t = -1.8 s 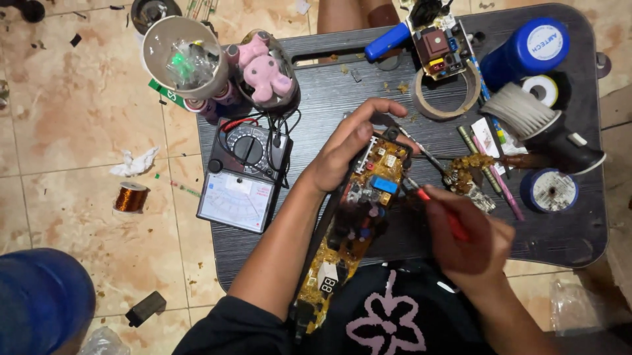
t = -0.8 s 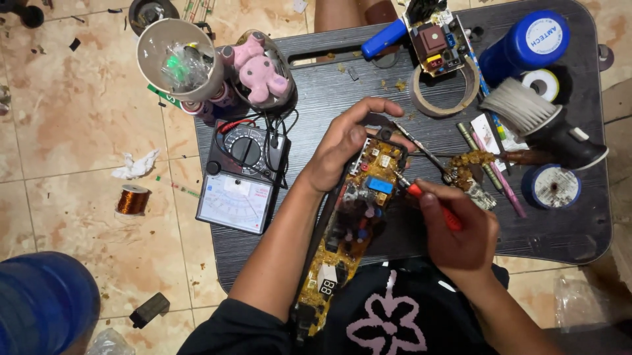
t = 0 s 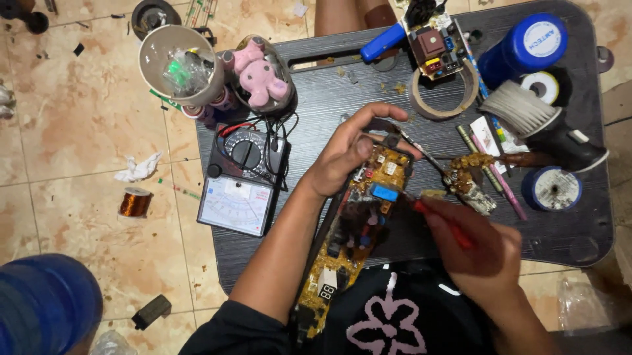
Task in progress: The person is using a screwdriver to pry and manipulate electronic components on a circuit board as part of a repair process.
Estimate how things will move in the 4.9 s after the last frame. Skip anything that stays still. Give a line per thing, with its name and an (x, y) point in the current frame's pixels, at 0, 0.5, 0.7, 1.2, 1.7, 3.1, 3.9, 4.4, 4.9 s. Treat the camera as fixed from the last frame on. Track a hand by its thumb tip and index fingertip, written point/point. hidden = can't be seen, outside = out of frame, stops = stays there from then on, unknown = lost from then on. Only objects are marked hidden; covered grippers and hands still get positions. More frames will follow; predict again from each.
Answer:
red-handled screwdriver: (439, 220) (443, 213) (438, 203) (435, 200) (437, 212) (435, 200) (450, 210) (442, 211) (452, 230)
left hand: (372, 148)/(405, 120) (375, 147)/(408, 115) (376, 145)/(407, 113) (370, 148)/(404, 111) (374, 152)/(405, 115) (379, 154)/(412, 124) (376, 158)/(424, 128) (366, 156)/(418, 124) (363, 142)/(414, 113)
right hand: (432, 215)/(430, 202) (441, 205)/(440, 196) (438, 195)/(433, 186) (427, 195)/(417, 186) (433, 212)/(422, 199) (429, 197)/(418, 188) (445, 204)/(440, 192) (439, 207)/(427, 195) (440, 231)/(442, 216)

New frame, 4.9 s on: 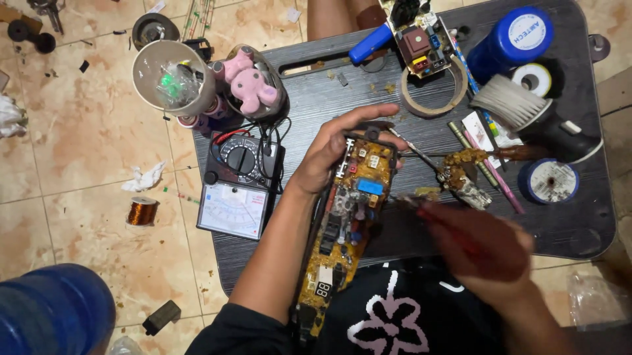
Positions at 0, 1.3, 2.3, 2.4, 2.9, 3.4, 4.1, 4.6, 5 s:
red-handled screwdriver: (442, 225) (424, 224) (429, 211) (429, 210) (430, 207) (426, 204) (412, 208) (417, 205) (427, 208)
left hand: (344, 142)/(398, 111) (354, 140)/(394, 136) (358, 136)/(401, 138) (358, 139)/(401, 140) (364, 148)/(404, 145) (368, 148)/(404, 143) (369, 153)/(402, 141) (369, 152)/(400, 136) (372, 155)/(397, 141)
right hand: (431, 226)/(431, 211) (418, 219)/(414, 207) (419, 212)/(409, 190) (423, 212)/(412, 195) (419, 205)/(414, 192) (414, 203)/(410, 189) (401, 204)/(394, 190) (410, 200)/(407, 186) (419, 203)/(417, 188)

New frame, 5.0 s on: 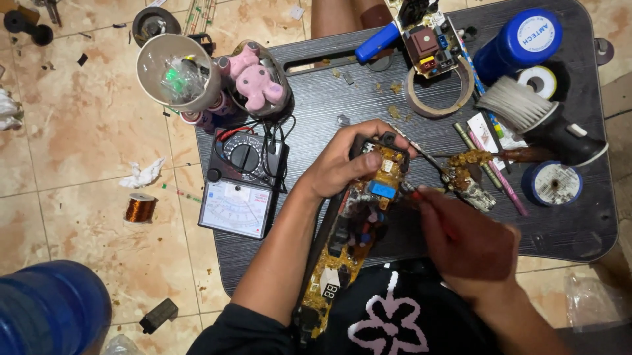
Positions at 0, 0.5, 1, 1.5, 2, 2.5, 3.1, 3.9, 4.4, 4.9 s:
red-handled screwdriver: (433, 211) (435, 227) (425, 245) (418, 227) (421, 224) (420, 223) (420, 213) (420, 208) (421, 202) (431, 196)
left hand: (382, 157)/(405, 143) (378, 154)/(406, 146) (373, 152)/(404, 144) (361, 141)/(398, 139) (363, 143)/(399, 138) (365, 142)/(401, 139) (362, 138)/(400, 136) (360, 139)/(399, 135) (360, 130)/(400, 134) (363, 134)/(402, 140)
right hand: (425, 206)/(423, 191) (426, 228)/(422, 211) (417, 243)/(408, 225) (410, 226)/(408, 209) (416, 221)/(414, 207) (416, 226)/(414, 211) (413, 215)/(412, 200) (415, 207)/(415, 194) (414, 201)/(412, 186) (426, 193)/(416, 182)

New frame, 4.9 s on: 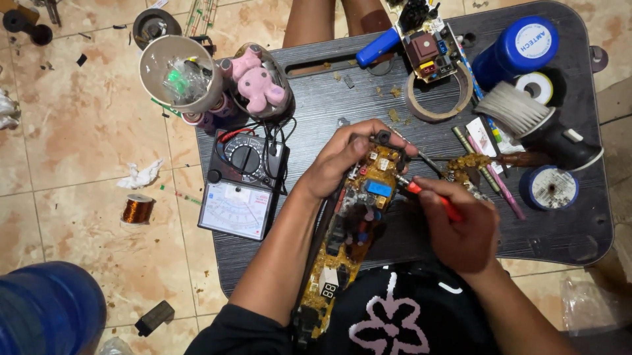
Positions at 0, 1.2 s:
right hand: (426, 196)/(416, 184) (413, 185)/(401, 179)

